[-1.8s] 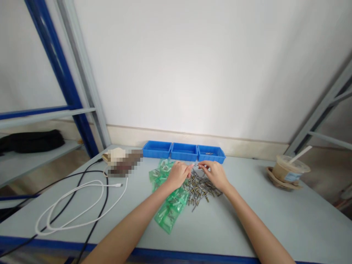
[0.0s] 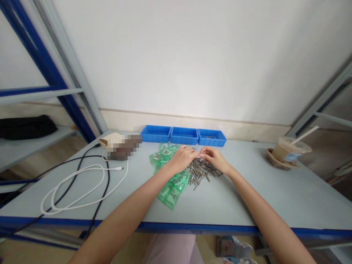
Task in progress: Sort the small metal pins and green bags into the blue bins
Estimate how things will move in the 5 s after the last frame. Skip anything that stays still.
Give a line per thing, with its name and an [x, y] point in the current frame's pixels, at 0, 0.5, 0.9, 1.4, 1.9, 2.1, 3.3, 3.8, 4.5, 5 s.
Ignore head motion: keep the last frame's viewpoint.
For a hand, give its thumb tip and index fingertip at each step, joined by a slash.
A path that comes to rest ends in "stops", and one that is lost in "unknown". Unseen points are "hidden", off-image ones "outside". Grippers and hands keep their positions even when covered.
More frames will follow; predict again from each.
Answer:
left hand: [198, 157]/[197, 159] [200, 158]/[199, 156] [198, 154]/[197, 157] [198, 154]/[195, 158] [197, 152]/[192, 161] [197, 151]/[191, 163] [198, 157]/[199, 153] [198, 153]/[195, 154] stops

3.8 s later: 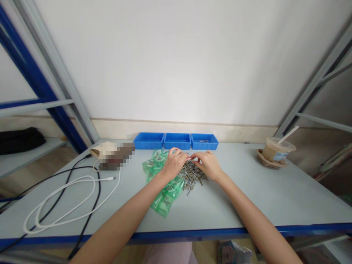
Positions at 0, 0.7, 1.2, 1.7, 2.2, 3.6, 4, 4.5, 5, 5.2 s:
small metal pin: [190, 158] [191, 159] [191, 159] [192, 158] [198, 144] hidden hidden hidden hidden hidden
left hand: [190, 158]/[188, 159] [192, 159]/[189, 160] [190, 160]/[189, 160] [191, 159]/[189, 162] [184, 152]/[183, 161] [190, 161]/[189, 158] stops
right hand: [193, 160]/[190, 160] [191, 161]/[190, 161] [192, 162]/[189, 161] [192, 160]/[189, 159] [200, 144]/[199, 146] [191, 159]/[191, 161] stops

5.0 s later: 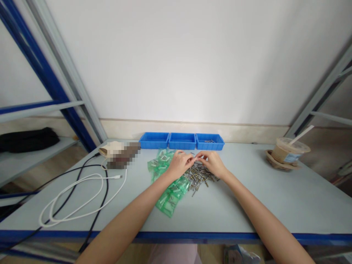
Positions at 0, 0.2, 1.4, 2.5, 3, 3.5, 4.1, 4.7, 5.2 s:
left hand: [197, 159]/[193, 162] [195, 158]/[194, 162] [195, 158]/[193, 162] [187, 149]/[186, 164] [189, 152]/[186, 165] [195, 159]/[193, 158] [197, 161]/[194, 163] [196, 159]/[195, 161] [197, 161]/[194, 164]
right hand: [196, 159]/[195, 159] [197, 158]/[195, 159] [196, 157]/[193, 161] [206, 150]/[205, 148] [206, 165]/[206, 165] [201, 159]/[201, 160] [198, 162]/[197, 161] stops

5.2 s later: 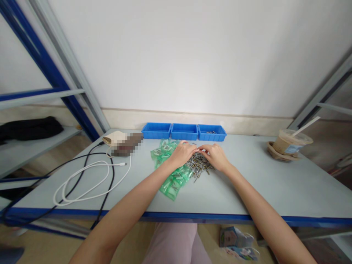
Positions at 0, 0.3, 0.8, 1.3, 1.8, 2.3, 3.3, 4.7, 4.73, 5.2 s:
small metal pin: hidden hidden hidden hidden hidden [197, 149] [197, 150] [207, 125] [207, 123] hidden
left hand: [199, 150]/[196, 153] [200, 150]/[197, 152] [197, 145]/[194, 155] [184, 136]/[186, 147] [188, 140]/[188, 151] [198, 153]/[198, 151] [196, 150]/[194, 151] [187, 138]/[187, 148] [186, 138]/[187, 148] [190, 142]/[189, 152]
right hand: [199, 151]/[196, 150] [201, 150]/[197, 150] [200, 149]/[197, 148] [199, 146]/[198, 143] [196, 156]/[197, 156] [197, 150]/[198, 146] [199, 150]/[198, 149] [207, 127]/[205, 129] [208, 125]/[206, 126] [212, 157]/[210, 156]

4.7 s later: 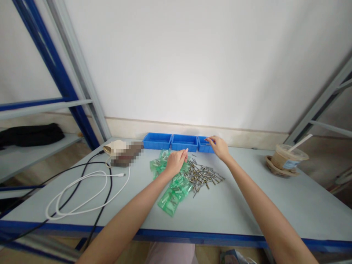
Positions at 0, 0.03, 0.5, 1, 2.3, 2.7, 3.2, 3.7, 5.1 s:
small metal pin: hidden hidden [211, 167] [200, 162] [197, 161] [198, 160] [203, 147] hidden hidden
small metal pin: hidden hidden hidden hidden hidden hidden hidden [200, 171] [199, 162]
left hand: [187, 151]/[187, 160] [187, 150]/[187, 160] [191, 154]/[189, 164] [197, 165]/[199, 162] [197, 161]/[196, 165] [198, 161]/[197, 163] [193, 155]/[193, 157] [192, 154]/[190, 162] [197, 164]/[196, 164]
right hand: [207, 140]/[205, 141] [208, 137]/[206, 138] [212, 170]/[210, 169] [202, 163]/[201, 165] [199, 165]/[197, 163] [200, 161]/[198, 161] [205, 147]/[203, 148] [200, 170]/[201, 168] [200, 161]/[200, 162]

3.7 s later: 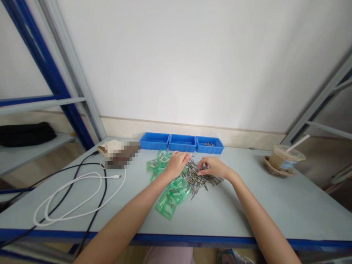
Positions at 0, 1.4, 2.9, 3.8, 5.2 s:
small metal pin: [199, 172] [198, 163] [196, 162] [196, 161] hidden
left hand: [191, 155]/[189, 163] [196, 165]/[194, 165] [196, 162]/[195, 164] [195, 160]/[191, 169] [195, 165]/[193, 165]
right hand: [199, 171]/[200, 169] [199, 162]/[199, 163] [198, 163]/[197, 163] stops

